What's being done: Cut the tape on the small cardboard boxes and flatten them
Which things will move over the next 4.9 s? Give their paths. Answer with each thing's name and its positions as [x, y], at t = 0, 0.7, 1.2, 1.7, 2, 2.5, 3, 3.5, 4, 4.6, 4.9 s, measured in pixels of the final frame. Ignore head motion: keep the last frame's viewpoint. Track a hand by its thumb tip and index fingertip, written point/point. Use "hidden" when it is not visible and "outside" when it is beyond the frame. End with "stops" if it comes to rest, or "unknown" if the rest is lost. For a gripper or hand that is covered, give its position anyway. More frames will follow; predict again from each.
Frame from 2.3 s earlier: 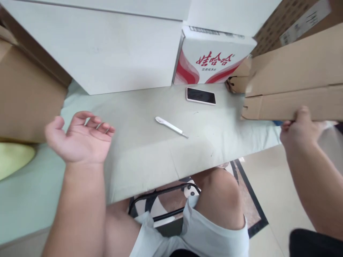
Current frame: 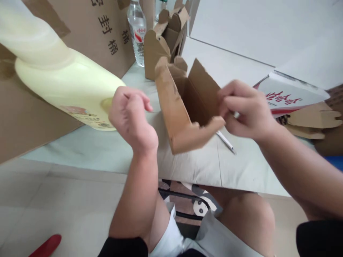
small brown cardboard box with torn flap edges: [190, 107] [187, 149] [184, 148] [191, 148] [177, 132] [203, 113] [195, 122] stops
white utility knife: [225, 141] [225, 141] [225, 141] [225, 141] [225, 141] [225, 141] [225, 141] [225, 141] [223, 137] [302, 153] [273, 165]
right hand: [219, 115]/[222, 123] [238, 176]/[247, 153] [229, 181]/[227, 158] [247, 165]/[233, 139] [236, 151]/[218, 135] [242, 151]/[234, 133] [228, 153]/[221, 148] [223, 157]/[218, 150] [225, 142]/[225, 142] [264, 137]/[268, 140] [239, 145]/[245, 149]

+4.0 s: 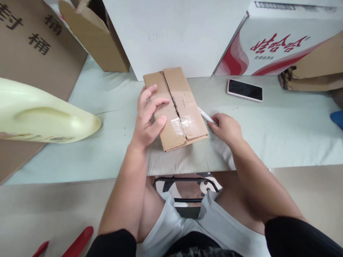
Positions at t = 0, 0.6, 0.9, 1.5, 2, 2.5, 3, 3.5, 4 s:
white utility knife: [208, 118] [272, 130] [236, 153] [216, 155] [227, 159] [240, 158] [257, 158] [214, 106] [205, 116]
right hand: [210, 123]/[211, 123] [221, 117]/[229, 118] [196, 133]/[198, 139] [193, 134]/[193, 139] [199, 140]/[203, 145] [202, 143]/[210, 147] [206, 149]/[220, 154] [210, 114]/[214, 108] [198, 118]/[197, 110]

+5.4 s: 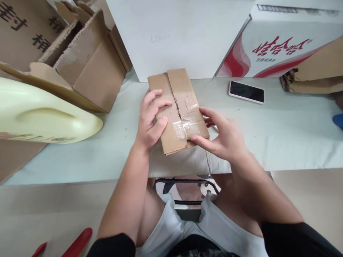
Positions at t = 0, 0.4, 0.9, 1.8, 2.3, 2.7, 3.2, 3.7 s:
small brown cardboard box with torn flap edges: [178, 111] [178, 111] [178, 112] [177, 111] [163, 99] [172, 108] [173, 101] [173, 96]
left hand: [168, 118]/[170, 107] [167, 117]/[171, 110] [165, 118]/[178, 109] [164, 117]/[173, 111] unknown
right hand: [187, 138]/[194, 112] [195, 131]/[194, 113] [188, 142]/[181, 126] [214, 105]/[205, 106] [201, 118]/[191, 114] [203, 133]/[203, 94] [202, 117]/[214, 96] [205, 113]/[210, 103]

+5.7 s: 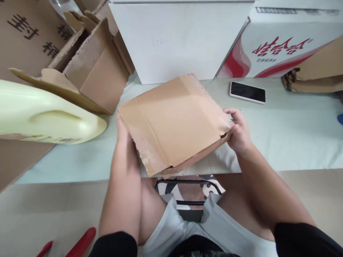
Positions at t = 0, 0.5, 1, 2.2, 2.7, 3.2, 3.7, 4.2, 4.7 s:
small brown cardboard box with torn flap edges: [174, 125] [202, 156] [193, 148] [171, 97] [312, 66] [318, 66] [321, 66] stops
small brown cardboard box with clear tape: [87, 69] [87, 69] [87, 69] [87, 69] [87, 69] [87, 69] [87, 69] [87, 69] [104, 70]
left hand: [137, 104]/[136, 113] [168, 120]/[163, 121] [165, 123]/[160, 119] [131, 101]/[121, 98] [125, 98]/[138, 101] [129, 100]/[143, 103] [129, 93]/[142, 102] [75, 95]/[101, 108] [39, 111]/[79, 125]

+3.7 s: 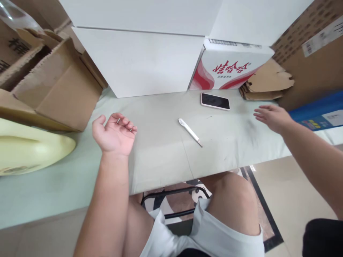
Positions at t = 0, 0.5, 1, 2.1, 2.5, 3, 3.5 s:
small brown cardboard box with clear tape: [54, 86] [54, 86] [74, 87] [155, 150] [157, 146] [153, 144] [156, 147]
left hand: [101, 111]/[117, 119] [29, 119]/[65, 131] outside/[32, 153] [120, 125]/[108, 103] [113, 135]/[100, 110] [111, 124]/[111, 114] [110, 119]/[116, 100]
right hand: [256, 112]/[260, 109] [152, 116]/[145, 115] [91, 106]/[92, 110] [186, 166]/[195, 176] [179, 172]/[185, 128] [173, 159]/[171, 137] [171, 176]/[161, 146]

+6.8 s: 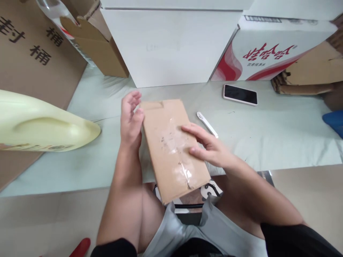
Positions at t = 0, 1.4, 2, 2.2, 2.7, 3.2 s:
small brown cardboard box with clear tape: [174, 150] [180, 141] [180, 141] [180, 141] [176, 142] [179, 141]
white utility knife: [207, 125] [274, 123] [254, 139] [255, 142] [242, 157] [261, 164]
right hand: [188, 150]/[179, 128] [235, 141]/[242, 133] [215, 148]/[222, 144] [214, 150]/[221, 146] [206, 160]/[209, 159] [213, 164]/[220, 166]

